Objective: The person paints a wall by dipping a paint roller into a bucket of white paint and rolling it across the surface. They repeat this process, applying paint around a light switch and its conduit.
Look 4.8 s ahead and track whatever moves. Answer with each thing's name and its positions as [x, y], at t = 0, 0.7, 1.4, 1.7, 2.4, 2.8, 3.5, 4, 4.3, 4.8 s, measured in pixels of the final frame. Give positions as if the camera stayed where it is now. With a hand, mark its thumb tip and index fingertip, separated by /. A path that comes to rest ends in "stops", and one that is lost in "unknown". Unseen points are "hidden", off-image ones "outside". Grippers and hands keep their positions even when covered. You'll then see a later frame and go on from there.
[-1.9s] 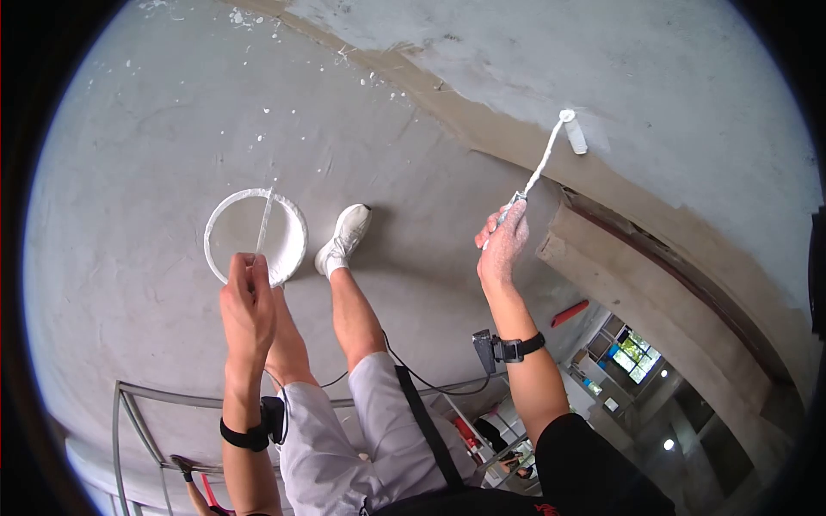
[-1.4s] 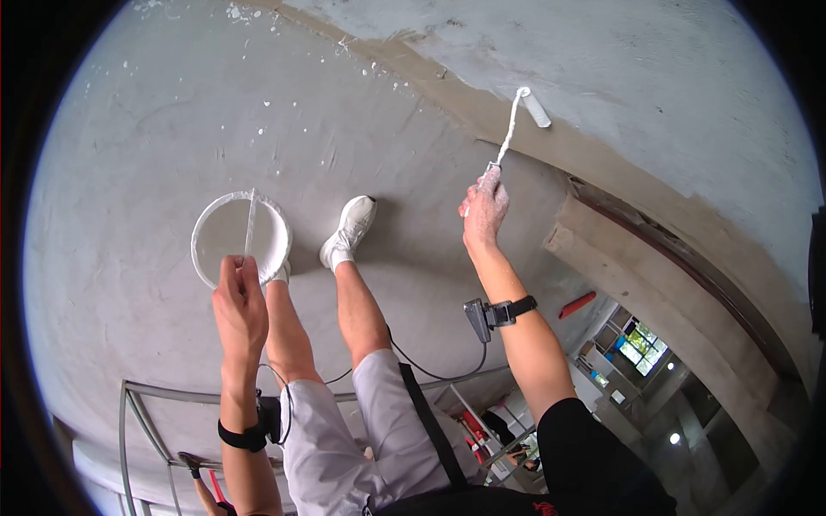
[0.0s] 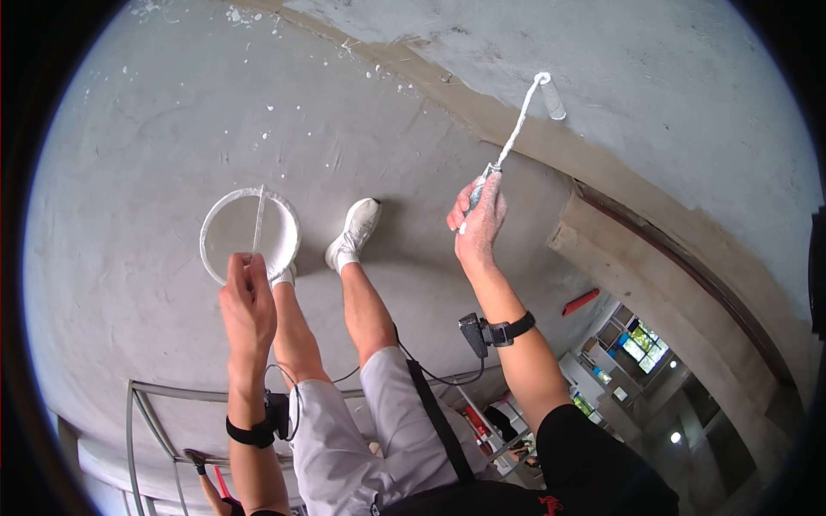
white paint bucket: [250, 239] [250, 243] [245, 245] [245, 242] [244, 228] [228, 231] [237, 223] [239, 219] [249, 221] [259, 223]
small paint roller: [521, 119] [522, 117] [474, 91] [400, 80] [397, 75] [387, 69] [386, 67] [375, 73] [433, 92] [403, 84]
left hand: [255, 260]/[256, 268] [258, 265]/[259, 272] [258, 265]/[259, 272] [255, 266]/[256, 275] [235, 263]/[233, 273] [220, 260]/[217, 269] [226, 260]/[223, 266] [231, 258]/[227, 264] [246, 252]/[242, 258] [257, 252]/[251, 262]
right hand: [499, 174]/[475, 189] [503, 170]/[478, 183] [462, 141]/[441, 159] [393, 108]/[380, 130] [375, 105]/[373, 119] [362, 115]/[373, 102] [365, 95]/[352, 117] [366, 90]/[357, 112] [417, 131]/[396, 152] [392, 104]/[381, 126]

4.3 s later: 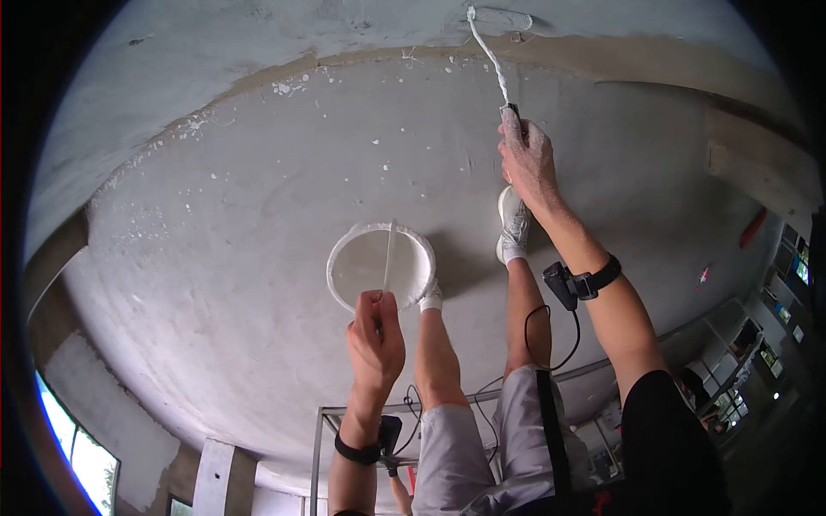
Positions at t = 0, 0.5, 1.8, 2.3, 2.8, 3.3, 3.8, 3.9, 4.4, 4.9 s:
white paint bucket: [381, 268] [392, 266] [405, 265] [419, 292] [402, 285] [443, 246] [451, 222] [446, 227] [424, 229] [406, 230]
small paint roller: [497, 66] [473, 69] [506, 301] [459, 288] [448, 298] [520, 289] [529, 106] [521, 87] [502, 70] [540, 63]
left hand: [387, 297]/[386, 302] [398, 294]/[397, 302] [400, 280]/[405, 286] [442, 314]/[445, 316] [406, 294]/[407, 292] [438, 239]/[441, 251] stops
right hand: [507, 114]/[502, 142] [475, 94]/[480, 118] [574, 345]/[585, 343] [491, 318]/[511, 322] [490, 335]/[513, 335] [569, 341]/[579, 336] [546, 148]/[540, 171] [522, 131]/[531, 141] [505, 99]/[509, 118] [551, 105]/[545, 133]

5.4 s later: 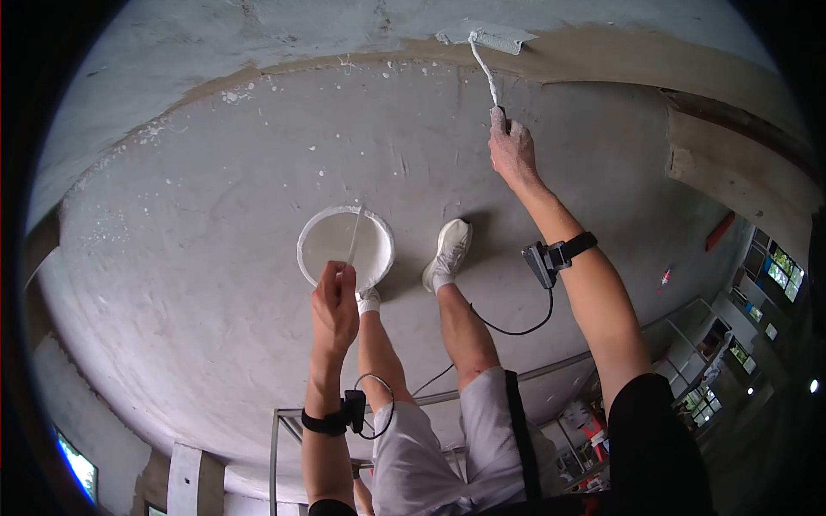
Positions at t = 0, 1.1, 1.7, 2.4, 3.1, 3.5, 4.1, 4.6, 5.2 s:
white paint bucket: [346, 250] [346, 230] [328, 241] [335, 235] [328, 246] [321, 242] [282, 249] [299, 235] [303, 232]
small paint roller: [488, 74] [540, 71] [461, 79] [453, 75] [426, 90] [410, 72] [424, 81] [438, 80] [434, 80]
left hand: [350, 269]/[350, 274] [350, 258]/[351, 263] [338, 267]/[341, 271] [346, 266]/[347, 271] [344, 271]/[345, 276] [333, 275]/[334, 279] [290, 279]/[292, 283] [304, 266]/[304, 269] [310, 261]/[310, 265]
right hand: [493, 112]/[492, 135] [554, 123]/[544, 149] [466, 104]/[472, 122] [460, 107]/[463, 133] [429, 131]/[436, 151] [404, 102]/[405, 125] [429, 112]/[431, 130] [441, 117]/[442, 137] [435, 117]/[435, 137]

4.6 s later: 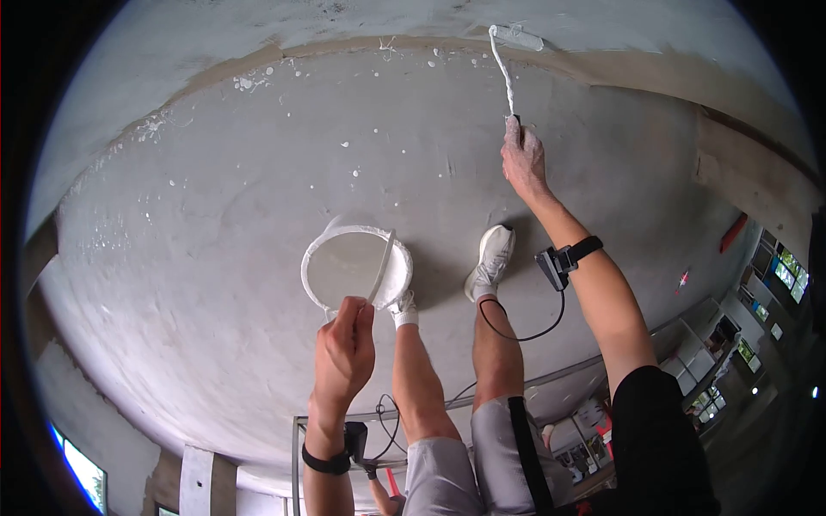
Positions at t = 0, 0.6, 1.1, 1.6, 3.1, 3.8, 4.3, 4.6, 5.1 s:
white paint bucket: [356, 270] [360, 265] [360, 265] [358, 266] [350, 305] [420, 348] [443, 382] [449, 400] outside
small paint roller: [506, 77] [501, 77] [500, 78] [475, 76] [512, 68] [756, 134] [636, 92] [713, 115] hidden
left hand: [365, 310]/[366, 313] [372, 302]/[371, 306] [373, 302]/[373, 306] [368, 308]/[368, 313] [365, 339]/[365, 341] [428, 387]/[427, 388] [451, 414]/[448, 412] [453, 433]/[450, 432] outside
right hand: [510, 122]/[506, 144] [503, 121]/[498, 142] [503, 119]/[500, 142] [479, 117]/[482, 106] [511, 116]/[507, 137] [743, 214]/[710, 229] [639, 143]/[622, 171] [702, 184]/[682, 211] unknown

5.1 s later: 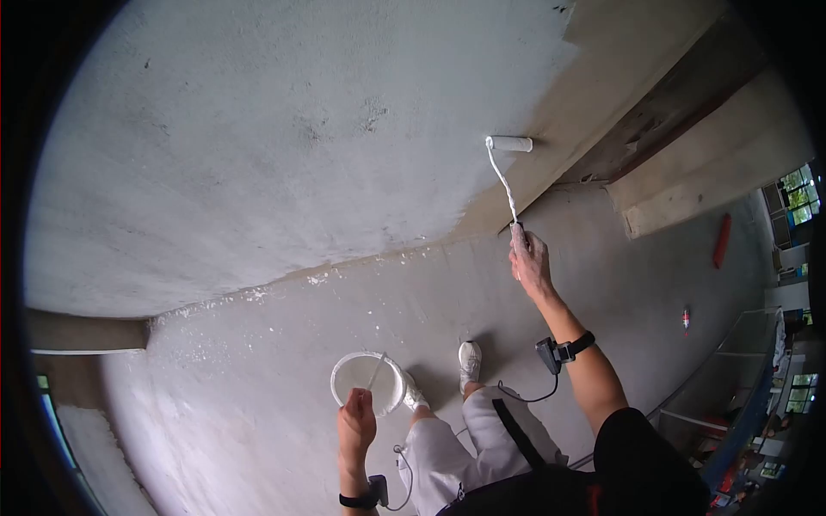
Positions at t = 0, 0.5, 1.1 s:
white paint bucket: [368, 384] [361, 454] [381, 465]
small paint roller: [505, 183] [582, 143] [508, 207]
left hand: [367, 394]/[367, 397] [350, 457]/[352, 456] [354, 469]/[358, 466]
right hand: [516, 226]/[516, 249] [584, 209]/[575, 233] [510, 252]/[511, 251]

